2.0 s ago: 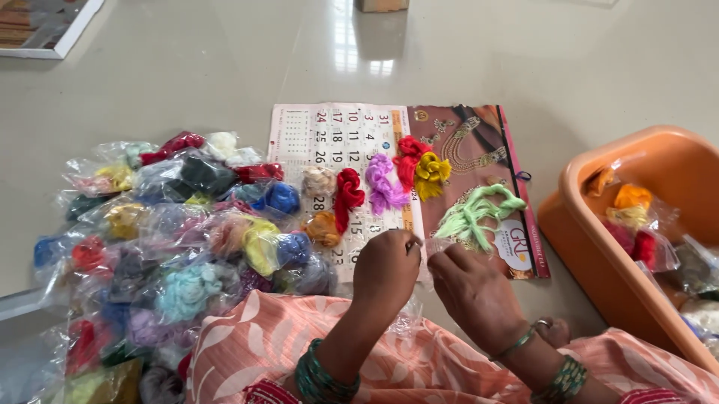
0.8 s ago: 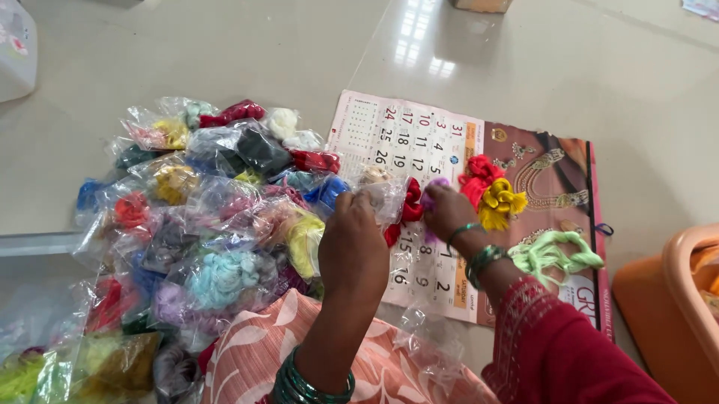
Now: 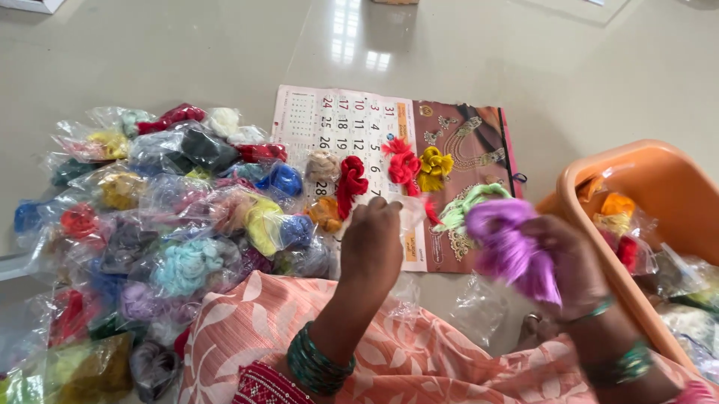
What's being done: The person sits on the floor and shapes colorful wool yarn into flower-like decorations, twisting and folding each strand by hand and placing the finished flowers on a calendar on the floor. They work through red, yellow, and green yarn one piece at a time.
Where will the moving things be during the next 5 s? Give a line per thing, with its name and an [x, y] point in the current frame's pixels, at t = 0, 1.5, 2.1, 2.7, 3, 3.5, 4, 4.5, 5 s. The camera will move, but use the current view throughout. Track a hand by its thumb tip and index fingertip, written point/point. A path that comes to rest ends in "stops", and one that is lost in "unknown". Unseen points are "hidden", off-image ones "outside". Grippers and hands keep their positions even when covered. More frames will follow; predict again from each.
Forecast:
purple yarn bundle: [511, 245] [434, 248] [480, 268] [445, 300] stops
small clear plastic bag: [407, 214] [436, 243] [480, 267] [445, 300] stops
small clear plastic bag: [402, 297] [402, 297] [402, 297] [383, 291] [404, 231] [417, 230] [429, 238] [441, 246] [447, 243]
left hand: [386, 224]/[395, 210] [432, 257]/[432, 246] [422, 226]/[429, 204] [386, 211]/[386, 197] [379, 207]/[364, 202] [396, 215]/[393, 213] [417, 246]/[419, 246] [433, 247]/[425, 224] [425, 240]/[441, 230]
right hand: [533, 221]/[512, 220] [432, 307]/[431, 259] [483, 268]/[477, 262] [387, 323]/[388, 282] [435, 260]/[432, 252] [424, 268]/[437, 232] [425, 270]/[419, 240] [442, 265]/[452, 261] [434, 268]/[444, 269]

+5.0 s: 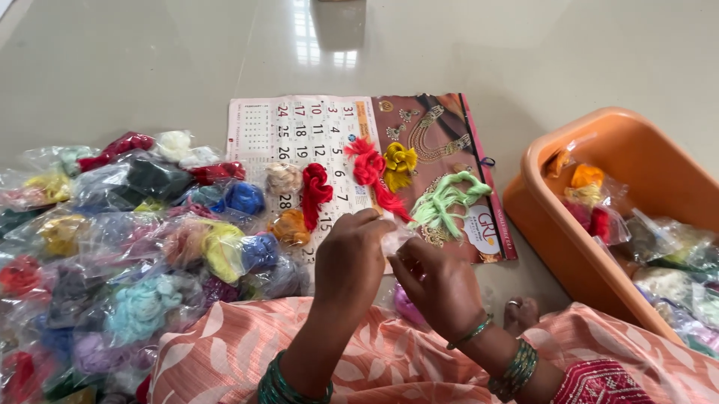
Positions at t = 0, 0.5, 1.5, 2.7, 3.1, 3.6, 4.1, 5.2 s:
light green yarn bundle: [447, 201] [441, 198] [439, 213] [400, 227] [387, 250] [370, 281] [353, 313] [353, 313]
small clear plastic bag: [395, 241] [354, 214] [358, 218] [396, 240] [384, 260] [368, 286] [352, 312] [352, 312]
left hand: [377, 240]/[391, 228] [333, 225]/[342, 199] [340, 228]/[348, 207] [397, 262]/[398, 238] [396, 272]/[402, 255] [396, 265]/[407, 254] [406, 330]/[408, 330] [324, 196]/[300, 180]
right hand: [392, 267]/[403, 266] [468, 183]/[473, 176] [443, 211]/[446, 202] [407, 269]/[396, 261] [417, 289]/[401, 257] [393, 301]/[380, 265] [432, 233]/[418, 220] [366, 214]/[358, 210]

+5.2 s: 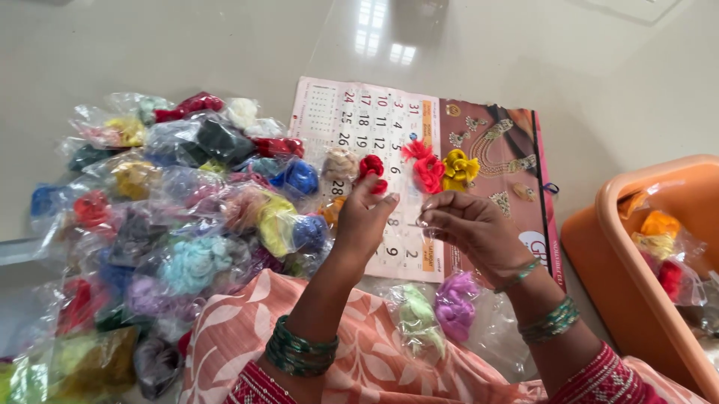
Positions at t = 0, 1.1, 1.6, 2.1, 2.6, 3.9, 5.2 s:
dark red yarn bundle: [372, 173] [372, 173] [372, 173] [372, 173] [382, 187] [462, 211] [442, 230]
small clear plastic bag: [406, 219] [420, 228] [413, 230] [393, 213] hidden [412, 216] [440, 232]
left hand: [393, 193]/[369, 173] [421, 220]/[419, 222] [399, 222]/[403, 221] [371, 205]/[372, 206] [380, 238]/[378, 236] [396, 227]/[402, 214] [423, 239]/[419, 238]
right hand: [434, 220]/[425, 214] [437, 230]/[437, 219] [422, 231]/[423, 222] [414, 184]/[410, 181] [388, 193]/[386, 176] [477, 216]/[464, 192] [430, 229]/[440, 225]

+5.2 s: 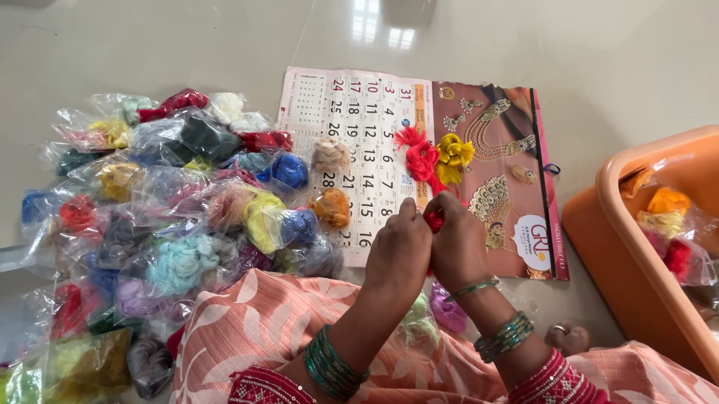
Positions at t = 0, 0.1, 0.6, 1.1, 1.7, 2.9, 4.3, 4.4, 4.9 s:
dark red yarn bundle: [434, 221] [434, 223] [407, 220] hidden hidden [406, 202] [378, 250] stops
small clear plastic bag: [433, 223] [433, 225] [409, 211] [435, 213] hidden [409, 199] [379, 249] stops
left hand: [416, 230]/[412, 229] [415, 232]/[413, 229] [413, 222]/[405, 188] [425, 236]/[423, 223] [408, 221]/[416, 211] [408, 205]/[411, 197] [306, 165]/[310, 155] [307, 165]/[312, 155] [315, 163]/[321, 154]
right hand: [423, 220]/[433, 216] [417, 224]/[428, 211] [415, 223]/[400, 217] [423, 220]/[431, 203] [410, 221]/[408, 215] [431, 199]/[439, 187] [454, 205]/[453, 203] [473, 208]/[478, 211] [519, 287]/[515, 273]

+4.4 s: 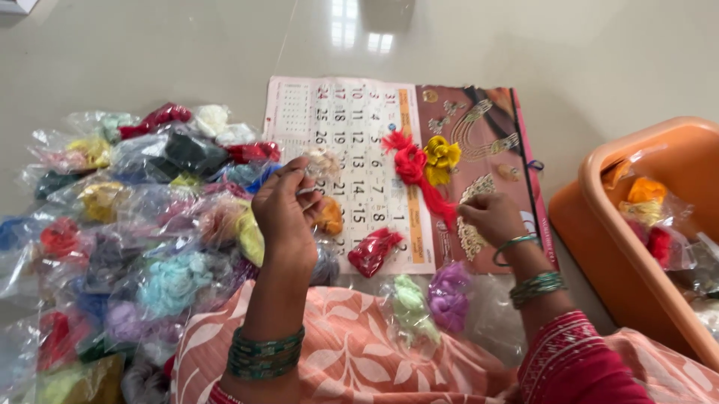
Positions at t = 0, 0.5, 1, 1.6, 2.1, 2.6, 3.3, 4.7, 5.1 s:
mustard yellow yarn bundle: [440, 158] [440, 158] [440, 158] [440, 158] [431, 168] [483, 233] [419, 270] [446, 251] [481, 244]
small clear plastic bag: [493, 316] [493, 316] [505, 243] [409, 213] [364, 199] [379, 224] [392, 249] [437, 260] [471, 250]
left hand: [295, 172]/[300, 162] [303, 170]/[309, 161] [408, 235]/[403, 211] [391, 212]/[385, 212] [349, 204]/[347, 197] [347, 205]/[357, 202] [393, 238]/[382, 223] [430, 258]/[438, 223] [442, 263]/[463, 242]
right hand: [461, 205]/[466, 209] [510, 280]/[506, 267] [532, 237]/[531, 242] [468, 235]/[467, 223] [436, 166]/[434, 153] [470, 240]/[486, 219] [429, 281]/[413, 244] [453, 272]/[455, 227] [449, 286]/[440, 268]

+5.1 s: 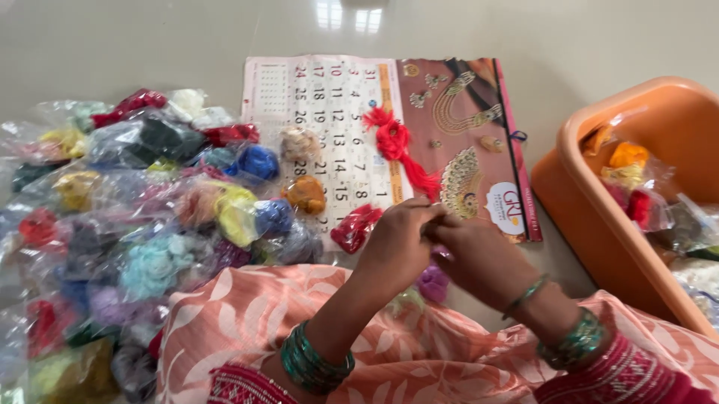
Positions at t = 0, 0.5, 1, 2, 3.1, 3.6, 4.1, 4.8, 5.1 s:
mustard yellow yarn bundle: [455, 212] [493, 206] stops
bright coral red yarn bundle: [392, 139] [392, 139] [392, 139] [392, 139] [392, 139] [387, 151] [437, 221] [414, 218] [421, 223]
small clear plastic bag: [448, 219] [489, 206] stops
small clear plastic bag: hidden [349, 256] [354, 233] [365, 186] [350, 184] [348, 187] [368, 183] [412, 196] [417, 200]
left hand: [426, 234]/[445, 213] [277, 144]/[282, 131] [303, 156]/[310, 142] [350, 169]/[341, 180] [322, 190]/[335, 181] [322, 200]/[339, 183] [348, 191]/[353, 178] [416, 221]/[416, 205] [413, 226]/[415, 210]
right hand: [435, 256]/[426, 241] [462, 219]/[463, 208] [328, 265]/[340, 262] [382, 197]/[399, 168] [416, 170]/[407, 147] [401, 176]/[387, 137] [459, 221]/[449, 216] [419, 228]/[414, 215] [425, 231]/[419, 210]

